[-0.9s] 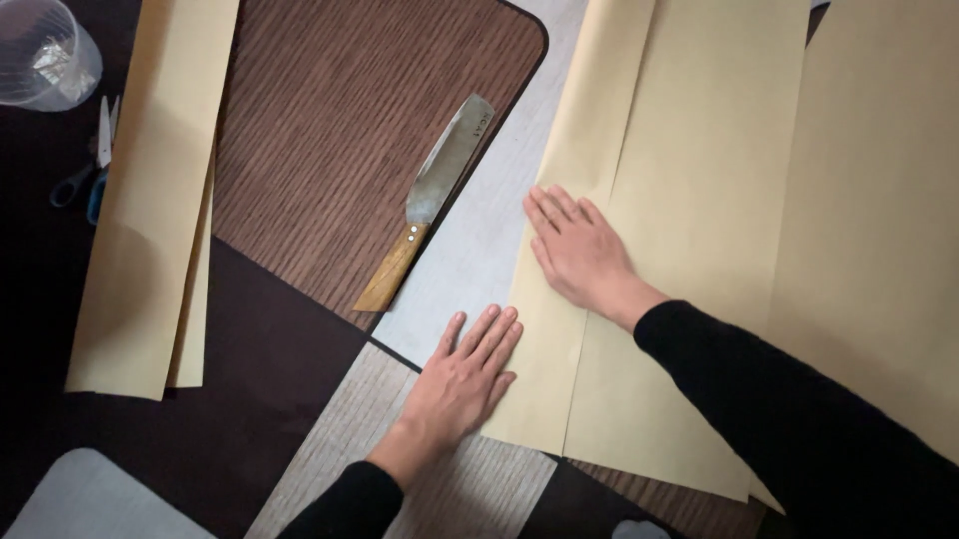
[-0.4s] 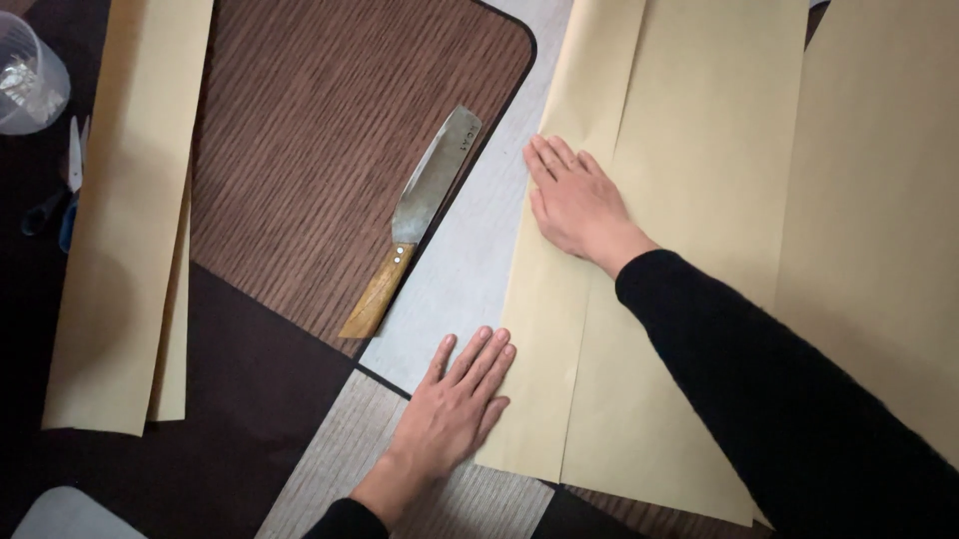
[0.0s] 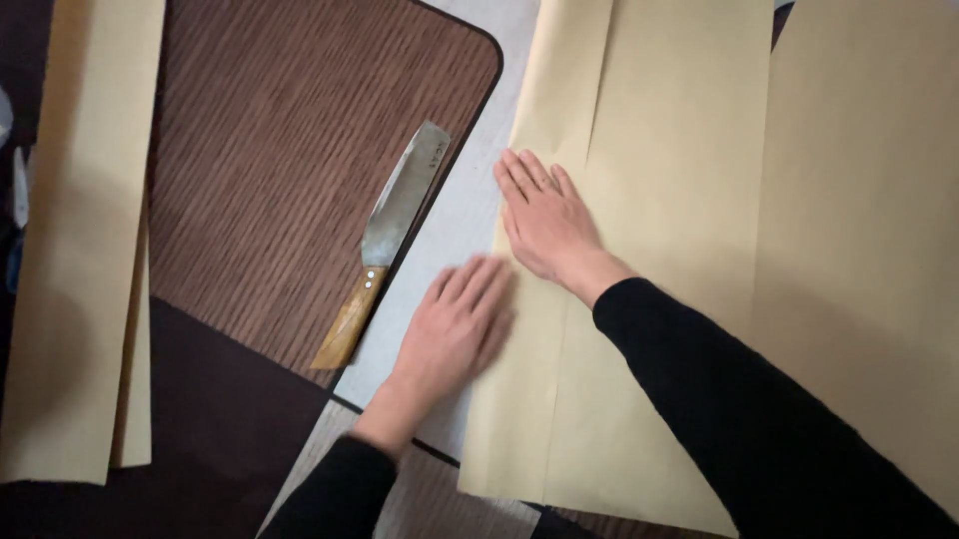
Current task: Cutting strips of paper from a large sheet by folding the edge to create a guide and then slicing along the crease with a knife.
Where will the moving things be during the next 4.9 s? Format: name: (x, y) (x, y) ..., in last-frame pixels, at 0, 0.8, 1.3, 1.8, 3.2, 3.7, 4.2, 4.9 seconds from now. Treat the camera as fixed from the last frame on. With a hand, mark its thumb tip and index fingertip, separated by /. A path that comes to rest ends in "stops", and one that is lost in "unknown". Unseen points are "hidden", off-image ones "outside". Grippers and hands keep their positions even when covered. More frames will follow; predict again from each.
left hand: (508, 314)/(505, 267) (511, 292)/(506, 239) (511, 289)/(506, 238) (511, 288)/(506, 235) (515, 291)/(509, 240) (518, 294)/(513, 246) (516, 293)/(513, 247) (509, 298)/(509, 245)
right hand: (509, 210)/(505, 163) (511, 130)/(520, 82) (488, 136)/(514, 86) (500, 88)/(521, 40) (517, 31)/outside (521, 6)/outside (512, 10)/outside (505, 194)/(521, 148)

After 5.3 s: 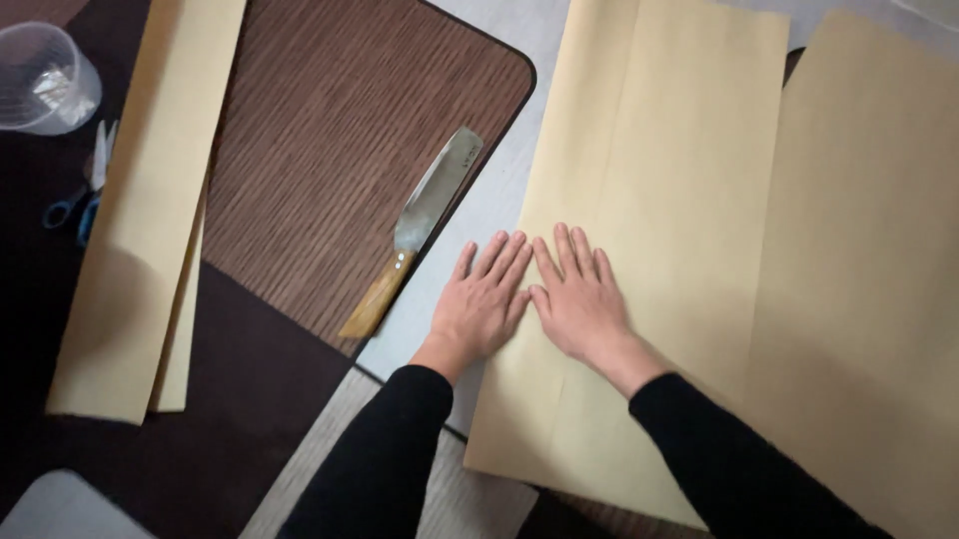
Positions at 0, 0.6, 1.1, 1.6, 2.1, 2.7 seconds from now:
knife with wooden handle: (414, 232) (414, 232) (414, 232) (414, 232) (405, 269) (418, 505)
left hand: (528, 296)/(528, 246) (489, 433)/(486, 372) (466, 475)/(466, 419) (452, 386)/(457, 361) (393, 337)/(374, 276) outside/(379, 534)
right hand: (532, 288)/(537, 243) (506, 334)/(522, 278) (506, 358)/(523, 300) (494, 369)/(497, 310) (492, 369)/(497, 310) (497, 357)/(504, 303)

